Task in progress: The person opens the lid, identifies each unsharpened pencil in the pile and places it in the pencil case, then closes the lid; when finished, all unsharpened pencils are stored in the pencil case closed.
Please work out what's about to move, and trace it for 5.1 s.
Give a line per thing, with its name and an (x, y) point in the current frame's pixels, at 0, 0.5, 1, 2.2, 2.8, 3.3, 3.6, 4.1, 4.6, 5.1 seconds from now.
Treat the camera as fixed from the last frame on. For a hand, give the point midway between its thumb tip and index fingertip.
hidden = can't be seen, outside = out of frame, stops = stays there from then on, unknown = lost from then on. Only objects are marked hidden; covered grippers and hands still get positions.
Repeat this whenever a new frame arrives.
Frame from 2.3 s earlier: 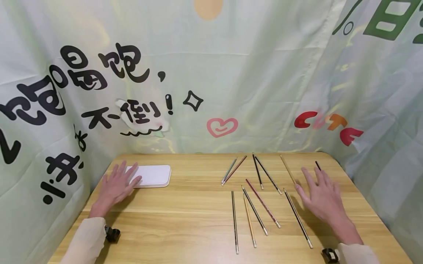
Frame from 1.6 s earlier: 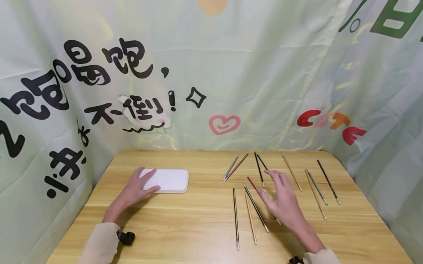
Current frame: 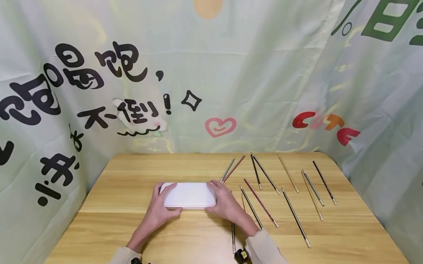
left hand: (182, 198) (182, 198) (173, 194) (173, 198) stops
right hand: (210, 197) (209, 196) (210, 191) (220, 176) (219, 176) (230, 177) (249, 174) (295, 164) (327, 175) (334, 185)

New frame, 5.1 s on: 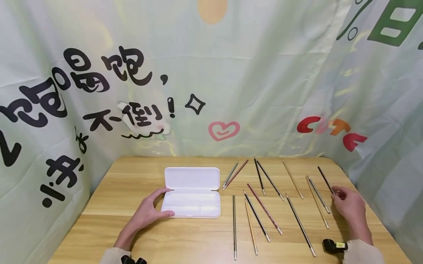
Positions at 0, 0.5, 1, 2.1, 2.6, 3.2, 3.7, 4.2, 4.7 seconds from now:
dark blue pencil: (329, 186) (328, 182) (309, 168) (235, 182) (209, 185) (190, 196) (190, 199) stops
right hand: (339, 191) (339, 188) (320, 176) (251, 186) (225, 187) (205, 195) (206, 197) (250, 185) (297, 178)

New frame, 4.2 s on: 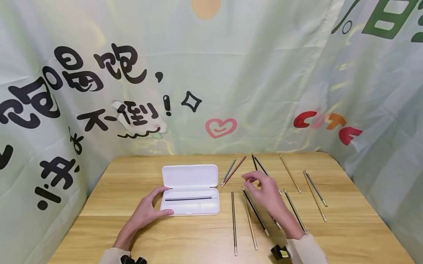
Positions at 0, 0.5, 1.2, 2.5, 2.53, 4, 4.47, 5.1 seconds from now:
tan pencil: (315, 197) (314, 196) (313, 195) (267, 179) (265, 179) (189, 192) (189, 196) (189, 196)
right hand: (248, 182) (294, 173) (315, 192) (274, 183) (272, 184) (197, 193) (203, 189) (248, 181)

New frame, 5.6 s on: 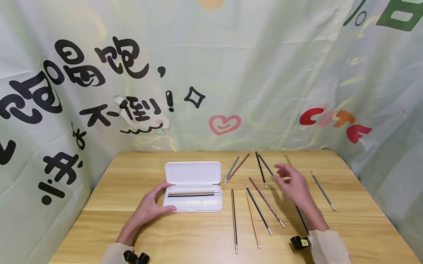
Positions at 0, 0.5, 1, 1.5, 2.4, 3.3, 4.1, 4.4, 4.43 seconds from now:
dark blue pencil: (270, 172) (270, 172) (270, 167) (251, 162) (201, 183) (192, 190) stops
right hand: (278, 172) (279, 181) (280, 177) (265, 174) (221, 184) (208, 188) (243, 183) (257, 190) (259, 190)

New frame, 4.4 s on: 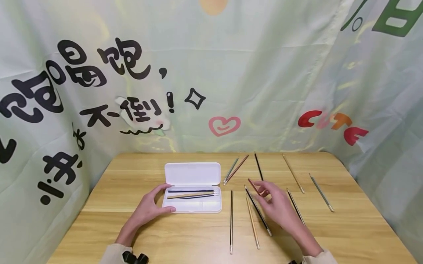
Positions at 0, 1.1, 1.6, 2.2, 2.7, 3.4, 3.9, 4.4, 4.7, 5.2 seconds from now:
red striped pencil: (265, 202) (263, 195) (251, 189) (226, 184) (217, 190) (200, 194) (192, 195) stops
right hand: (258, 191) (266, 195) (256, 191) (236, 187) (228, 190) (212, 193) (206, 195) (208, 194) (216, 192) (229, 200)

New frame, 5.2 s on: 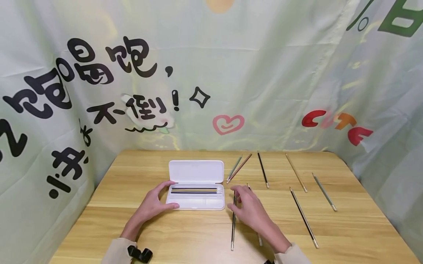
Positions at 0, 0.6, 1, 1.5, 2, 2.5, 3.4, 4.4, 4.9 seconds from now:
black and gold striped pencil: (233, 219) (245, 215) (248, 209) (251, 191) (244, 190) (229, 181) (195, 190) stops
right hand: (233, 198) (243, 207) (246, 200) (250, 188) (247, 191) (234, 182) (204, 189) (205, 191) (228, 183)

